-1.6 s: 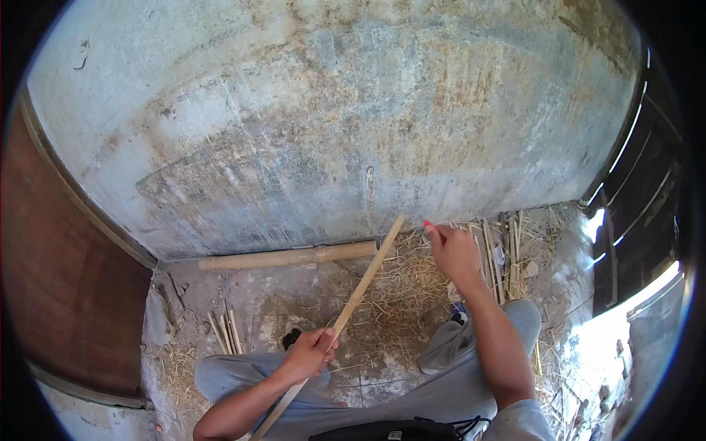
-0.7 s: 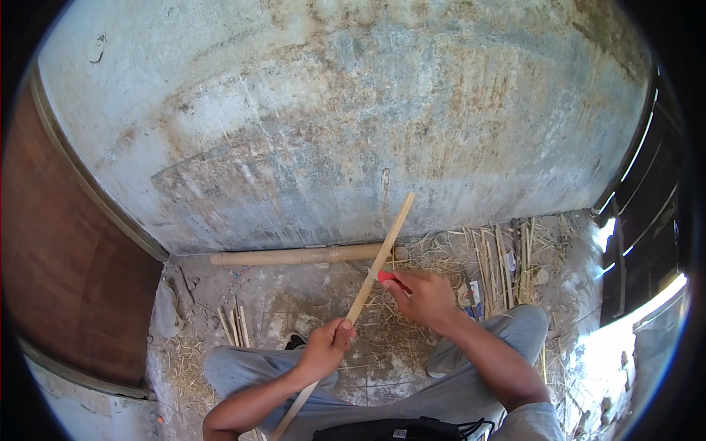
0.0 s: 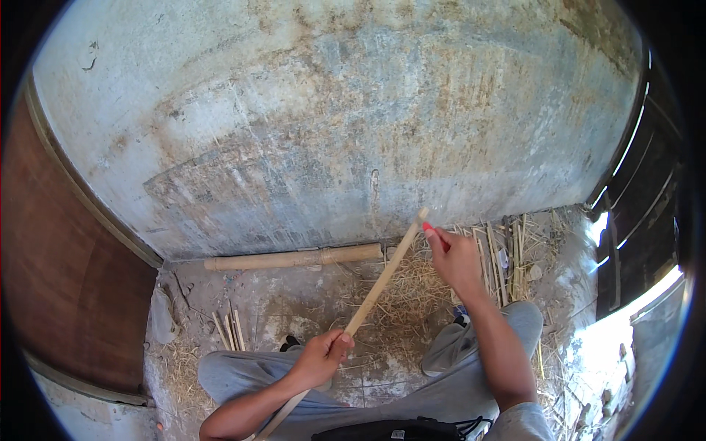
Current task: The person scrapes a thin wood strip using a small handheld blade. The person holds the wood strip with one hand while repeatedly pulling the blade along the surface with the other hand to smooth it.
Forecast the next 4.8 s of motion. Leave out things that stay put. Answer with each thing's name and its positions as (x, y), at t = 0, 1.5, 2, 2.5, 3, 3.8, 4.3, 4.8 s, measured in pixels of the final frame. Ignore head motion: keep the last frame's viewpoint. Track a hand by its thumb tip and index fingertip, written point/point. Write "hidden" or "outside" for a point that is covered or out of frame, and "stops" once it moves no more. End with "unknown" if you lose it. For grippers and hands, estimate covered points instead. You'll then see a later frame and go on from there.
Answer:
thin bamboo strip: (352, 329) (347, 323) (350, 326) (356, 337) (344, 322) stops
red utility knife: (431, 232) (396, 256) (406, 244) (440, 226) (406, 250) (408, 256) (383, 280) (380, 282)
left hand: (348, 336)/(350, 349) (349, 332)/(347, 333) (350, 336)/(348, 340) (352, 346)/(346, 350) (345, 323)/(349, 328) (345, 320)/(353, 327) (339, 313)/(349, 327) (340, 314)/(347, 330)
right hand: (431, 233)/(433, 233) (398, 262)/(405, 255) (406, 250)/(414, 248) (436, 229)/(441, 233) (405, 252)/(411, 252) (400, 270)/(405, 258) (382, 286)/(384, 270) (380, 288)/(384, 279)

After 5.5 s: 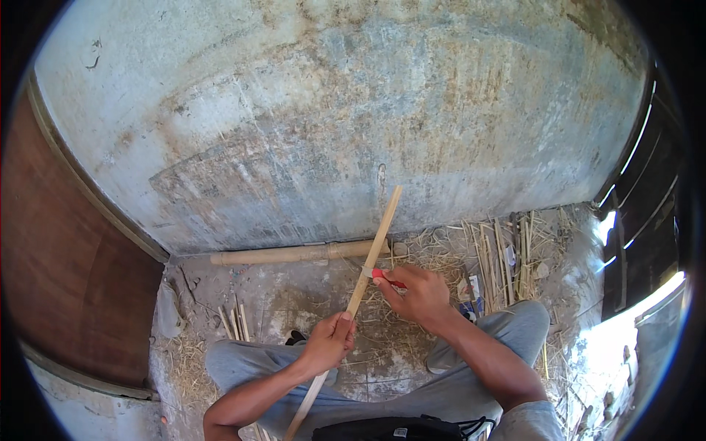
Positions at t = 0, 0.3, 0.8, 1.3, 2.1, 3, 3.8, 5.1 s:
red utility knife: (383, 276) (381, 273) (379, 272) (400, 255) (412, 236) (428, 229) stops
left hand: (348, 312)/(350, 333) (348, 310)/(349, 330) (348, 312)/(351, 331) (357, 322)/(356, 340) (352, 325)/(351, 346) (346, 317)/(347, 333) (353, 328)/(350, 345) (353, 328)/(352, 346)
right hand: (380, 281)/(388, 280) (379, 279)/(387, 276) (378, 278)/(387, 276) (399, 258)/(407, 259) (411, 239)/(418, 238) (423, 231)/(433, 234) (421, 230)/(433, 233) (421, 229)/(427, 232)

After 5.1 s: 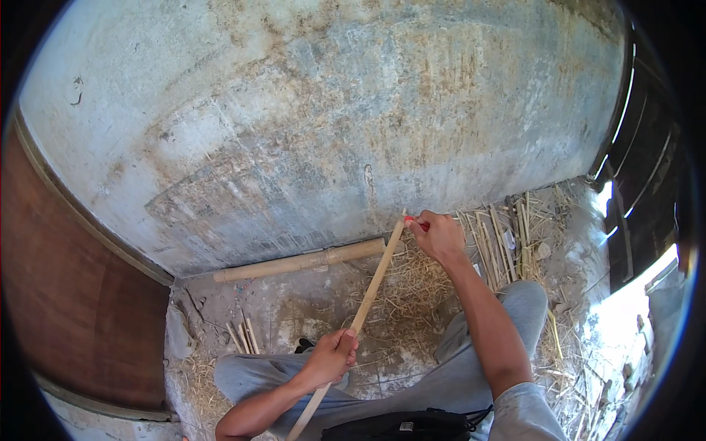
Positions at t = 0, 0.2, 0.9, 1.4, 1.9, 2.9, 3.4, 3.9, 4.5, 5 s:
thin bamboo strip: (356, 326) (357, 326) (348, 312) (345, 315) (340, 314) (338, 321) (348, 324) (349, 332) (343, 325) (335, 319)
red utility knife: (415, 222) (414, 222) (433, 212) (401, 229) (384, 257) (367, 284) (391, 252) (423, 219) (415, 224) (377, 272)
left hand: (353, 330)/(354, 348) (353, 331)/(354, 349) (340, 332)/(341, 350) (341, 319)/(345, 336) (354, 323)/(347, 326) (347, 320)/(342, 340) (352, 330)/(344, 349) (358, 337)/(347, 351) (349, 318)/(349, 332) (332, 305)/(345, 336)
right hand: (412, 225)/(418, 226) (412, 225)/(419, 226) (432, 213)/(440, 217) (396, 229)/(399, 234) (380, 261)/(385, 259) (361, 291)/(372, 283) (384, 257)/(393, 251) (417, 220)/(427, 224) (414, 227)/(417, 226) (373, 277)/(378, 270)

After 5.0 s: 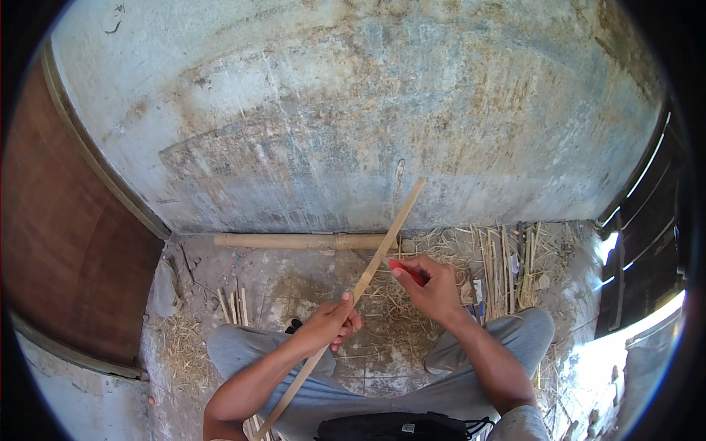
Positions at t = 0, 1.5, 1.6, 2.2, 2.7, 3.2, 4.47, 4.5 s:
thin bamboo strip: (349, 308) (360, 322) (357, 316) (356, 313) (369, 324) (361, 314) stops
red utility knife: (402, 268) (426, 243) (408, 259) (397, 273) (444, 237) (393, 289) stops
left hand: (350, 292)/(355, 326) (359, 302)/(360, 335) (356, 298)/(360, 328) (358, 308)/(355, 332) (368, 324)/(360, 348) (364, 309)/(361, 332) stops
right hand: (397, 271)/(401, 265) (422, 245)/(430, 244) (406, 259)/(414, 257) (389, 280)/(400, 275) (432, 241)/(441, 243) (391, 291)/(399, 285) (399, 282)/(408, 277) (395, 288)/(403, 281)

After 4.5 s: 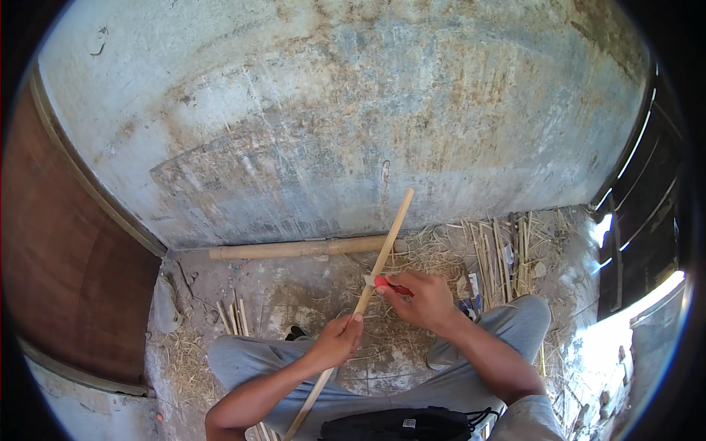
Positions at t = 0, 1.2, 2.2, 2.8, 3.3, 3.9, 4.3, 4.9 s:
thin bamboo strip: (357, 314) (351, 311) (368, 324) (351, 314) (348, 316) (364, 326) (351, 316) (351, 315)
red utility knife: (387, 284) (382, 286) (441, 230) (385, 279) (382, 275) (443, 225) (385, 285) (393, 266)
left hand: (359, 312)/(355, 336) (352, 309)/(350, 333) (369, 330)/(359, 350) (355, 316)/(350, 334) (354, 314)/(348, 334) (365, 331)/(352, 348) (356, 318)/(348, 334) (355, 319)/(349, 338)
right hand: (385, 286)/(394, 279) (378, 291)/(387, 282) (430, 235)/(435, 237) (379, 285)/(389, 278) (378, 279)/(387, 273) (434, 228)/(441, 231) (381, 288)/(390, 281) (390, 272)/(400, 266)

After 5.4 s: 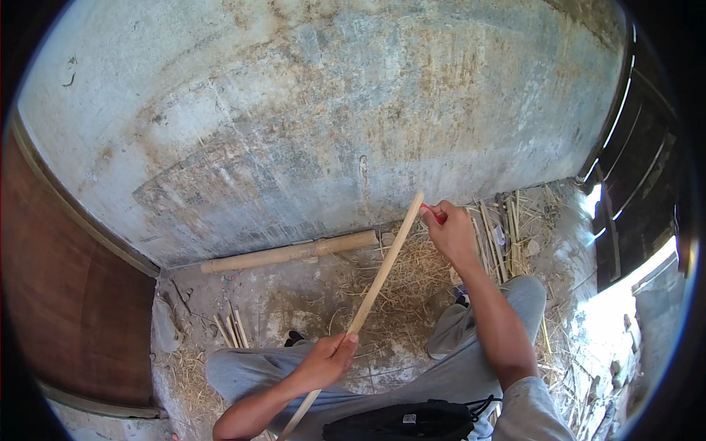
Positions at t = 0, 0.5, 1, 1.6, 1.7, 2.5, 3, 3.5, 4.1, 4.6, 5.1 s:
thin bamboo strip: (359, 320) (338, 312) (340, 311) (337, 313) (342, 317) (338, 313) (340, 314) (340, 317) (351, 323) (335, 314) (335, 314)
red utility knife: (431, 213) (378, 262) (367, 285) (365, 278) (378, 261) (366, 284) (371, 274) (382, 251) (429, 209) (411, 229) (379, 250)
left hand: (354, 333)/(347, 357) (335, 309)/(348, 324) (336, 306)/(343, 329) (337, 312)/(340, 333) (340, 316)/(342, 338) (338, 310)/(342, 324) (338, 312)/(343, 328) (338, 316)/(342, 332) (346, 327)/(346, 343) (335, 312)/(339, 327) (335, 311)/(341, 326)
right hand: (423, 212)/(431, 216) (377, 264)/(382, 260) (364, 291)/(373, 284) (364, 283)/(372, 274) (372, 267)/(381, 261) (362, 290)/(370, 282) (367, 279)/(376, 270) (377, 254)/(387, 249) (422, 210)/(431, 215) (388, 245)/(404, 223) (384, 260)/(382, 251)

